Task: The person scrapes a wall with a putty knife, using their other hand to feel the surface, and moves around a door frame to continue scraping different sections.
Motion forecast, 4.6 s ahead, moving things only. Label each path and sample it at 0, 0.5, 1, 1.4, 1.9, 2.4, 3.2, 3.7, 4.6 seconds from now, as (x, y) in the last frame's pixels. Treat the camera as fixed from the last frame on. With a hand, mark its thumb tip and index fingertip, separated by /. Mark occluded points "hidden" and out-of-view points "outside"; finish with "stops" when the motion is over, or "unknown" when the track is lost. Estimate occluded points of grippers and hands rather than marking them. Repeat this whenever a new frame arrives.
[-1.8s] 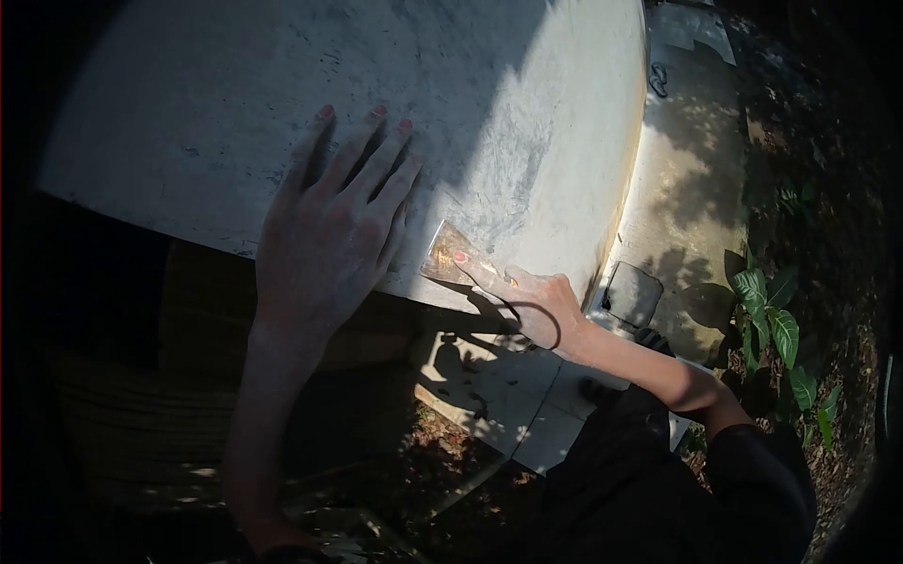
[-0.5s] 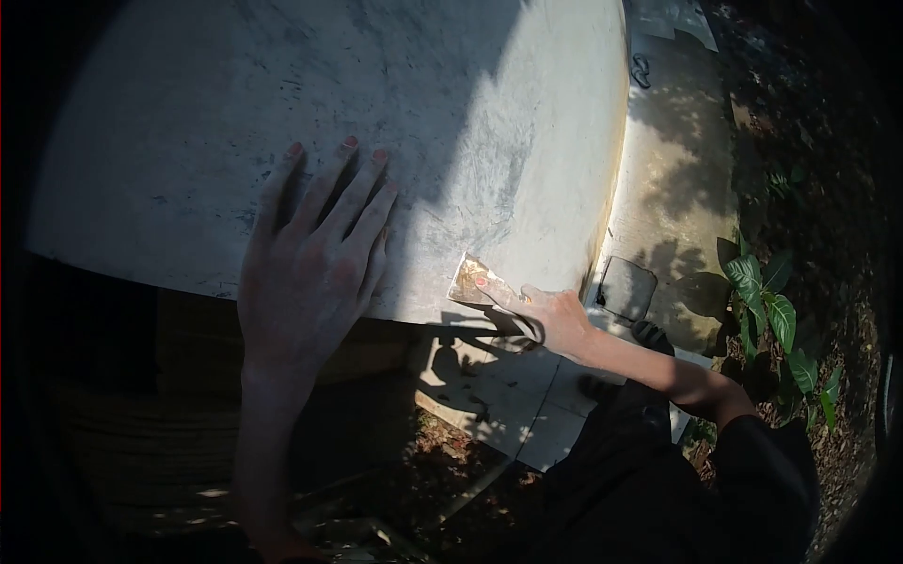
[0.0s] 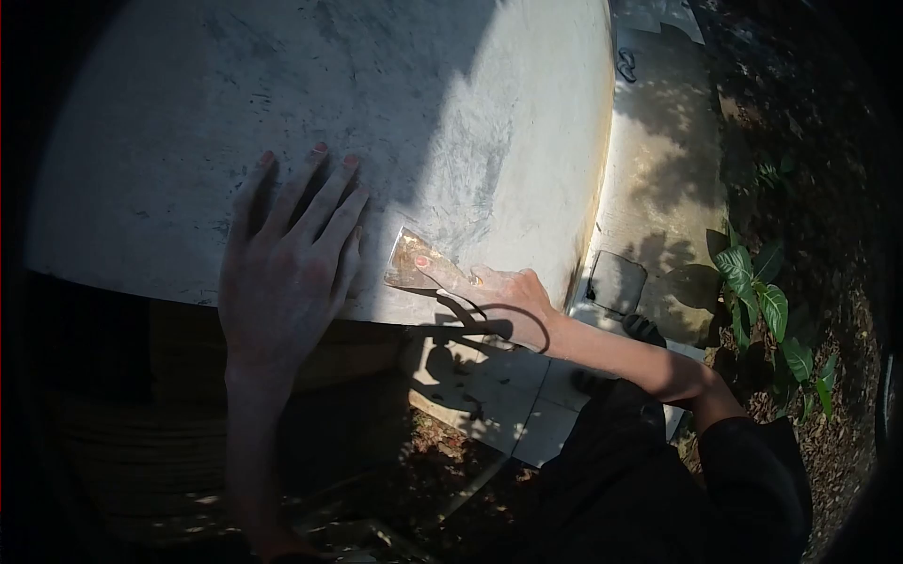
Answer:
metal putty knife: (413, 262) (448, 295) (397, 306) (448, 315) (387, 314) (416, 323) (427, 282) (443, 140) (477, 246)
left hand: (353, 233)/(359, 196) (343, 236)/(356, 197) (358, 238)/(360, 197) (366, 228)/(362, 185) (345, 228)/(348, 184) (318, 215)/(329, 170) (326, 203)/(339, 158) (327, 205)/(336, 162) (330, 208)/(339, 169)
right hand: (490, 317)/(460, 292) (489, 334)/(469, 312) (464, 350)/(436, 327) (488, 357)/(466, 334) (438, 366)/(420, 346) (453, 365)/(439, 347) (446, 324)/(438, 307) (451, 180)/(458, 145) (485, 293)/(490, 300)

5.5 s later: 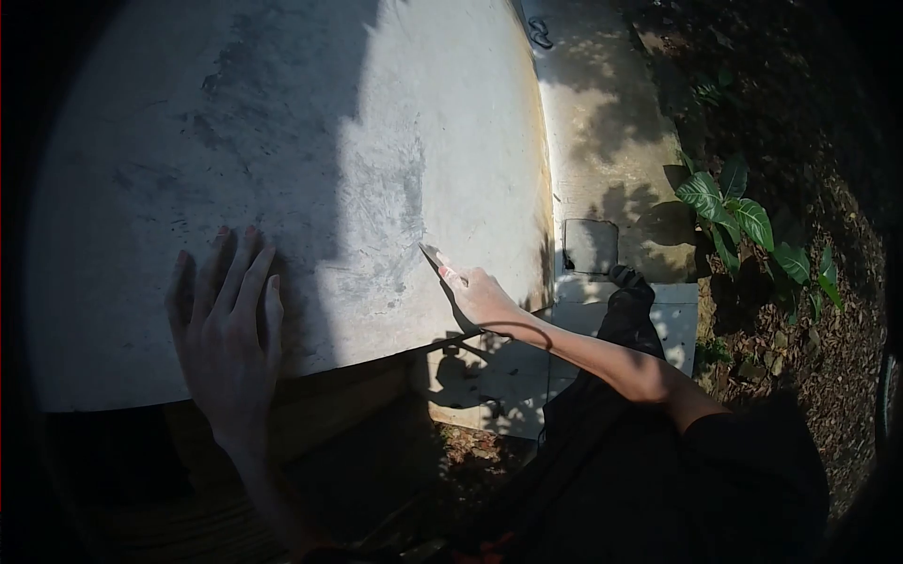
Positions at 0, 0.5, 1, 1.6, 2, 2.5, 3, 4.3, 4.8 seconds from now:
metal putty knife: (430, 255) (431, 252) (430, 196) (414, 291) (411, 276) (387, 284) (412, 284) (408, 284) (419, 260)
left hand: (270, 279)/(264, 247) (266, 277)/(263, 246) (264, 276)/(259, 253) (265, 285)/(261, 266) (261, 287)/(257, 264) (265, 290)/(255, 273) (251, 307)/(243, 297) (274, 289)/(266, 276) (458, 318)/(455, 306)
right hand: (446, 264)/(450, 274) (445, 263)/(444, 255) (438, 211)/(442, 199) (446, 309)/(415, 287) (443, 288)/(410, 274) (424, 297)/(386, 283) (438, 290)/(404, 282) (438, 290)/(407, 277) (448, 272)/(420, 244)

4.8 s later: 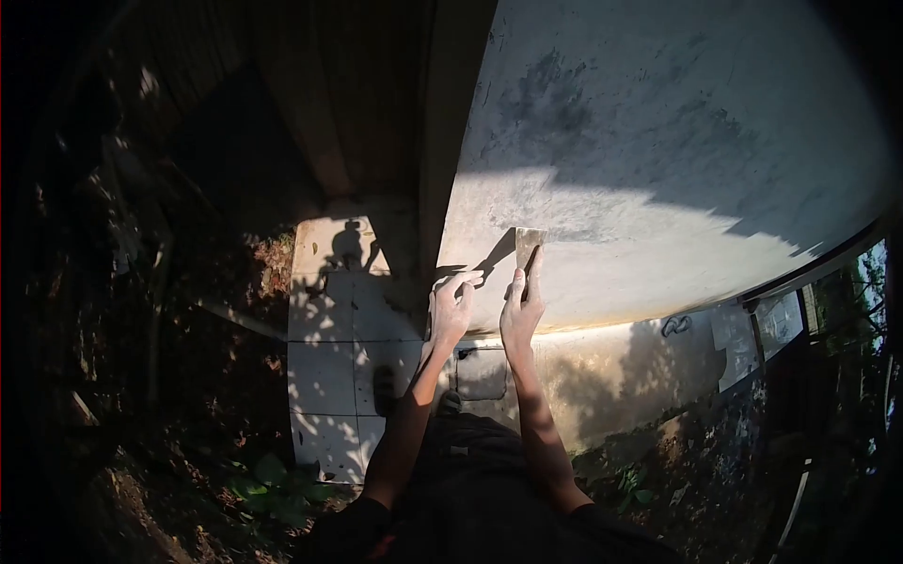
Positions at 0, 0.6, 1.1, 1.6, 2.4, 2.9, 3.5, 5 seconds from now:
metal putty knife: (528, 245) (527, 211) (509, 235) (512, 237) (517, 234) (515, 238) (521, 241) (526, 245)
left hand: (471, 279)/(479, 274) (481, 247)/(481, 271) (472, 252)/(464, 265) (462, 246)/(462, 258) (464, 242)/(462, 259) (461, 244)/(464, 262) (463, 248)/(456, 263) (459, 255)/(460, 277)
right hand: (517, 271)/(542, 247) (518, 223)/(505, 246) (507, 246)/(508, 282) (505, 244)/(501, 280) (511, 239)/(507, 280) (509, 242)/(510, 281) (515, 247)/(523, 287) (525, 251)/(545, 275)

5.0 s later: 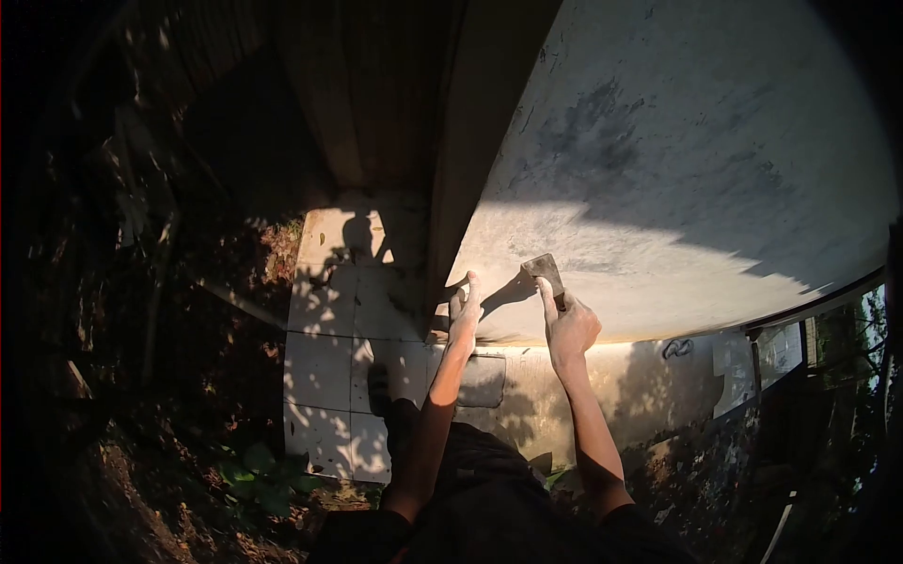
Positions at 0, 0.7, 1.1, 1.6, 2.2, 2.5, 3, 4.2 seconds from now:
metal putty knife: (543, 274) (512, 270) (495, 262) (505, 269) (530, 275) (526, 275) (496, 271) (489, 267)
right hand: (541, 281)/(559, 307) (516, 284)/(531, 299) (507, 279)/(525, 292) (510, 282)/(528, 294) (535, 285)/(552, 294) (530, 286)/(548, 295) (497, 282)/(516, 289) (494, 276)/(513, 285)

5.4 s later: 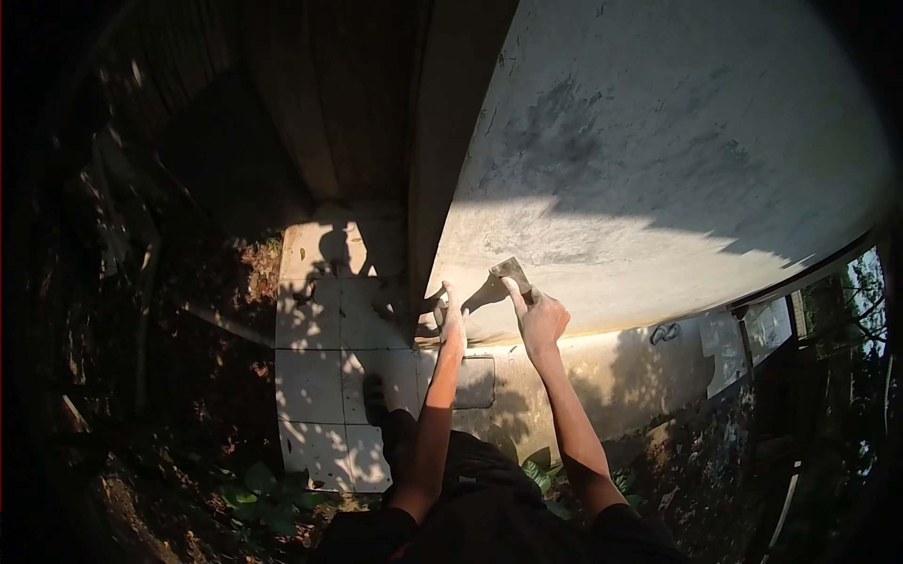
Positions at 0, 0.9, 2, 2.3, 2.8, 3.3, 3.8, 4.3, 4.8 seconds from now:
metal putty knife: (511, 275) (519, 272) (446, 261) (502, 281) (476, 270) (457, 263) (467, 249) (460, 265) (461, 265)
left hand: (441, 285)/(444, 296) (506, 285)/(449, 293) (500, 304)/(460, 296) (473, 306)/(449, 288) (459, 300)/(475, 302) (459, 287)/(461, 316) (465, 273)/(468, 304) (459, 287)/(462, 316) (460, 288)/(464, 319)
right hand: (510, 283)/(526, 298) (513, 277)/(528, 295) (451, 274)/(473, 280) (493, 283)/(499, 312) (485, 278)/(475, 306) (571, 255)/(579, 270) (557, 268)/(560, 278) (539, 264)/(554, 273) (538, 269)/(562, 269)

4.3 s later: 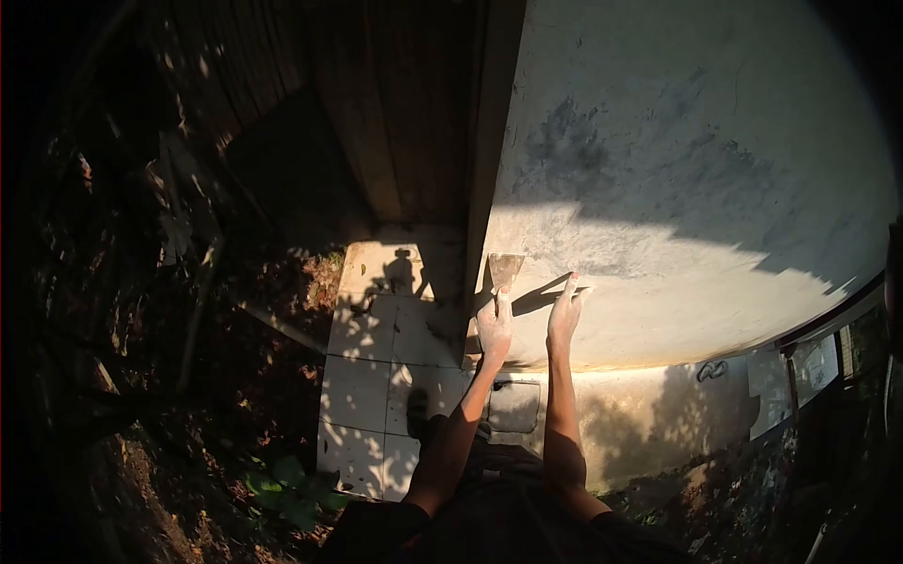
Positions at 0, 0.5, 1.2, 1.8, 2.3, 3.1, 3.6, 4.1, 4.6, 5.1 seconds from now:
metal putty knife: (504, 271) (503, 269) (513, 258) (505, 221) (508, 250) (509, 215) (493, 216) (518, 172) (556, 106) (556, 38)
left hand: (502, 290)/(504, 318) (502, 289)/(504, 318) (513, 281)/(515, 311) (500, 293)/(502, 311) (512, 276)/(516, 303) (489, 273)/(497, 303) (457, 278)/(467, 299) (490, 195)/(502, 237) (553, 84)/(561, 150) (552, 83)/(561, 149)
right hand: (575, 274)/(593, 287) (573, 277)/(598, 282) (558, 268)/(602, 277) stops

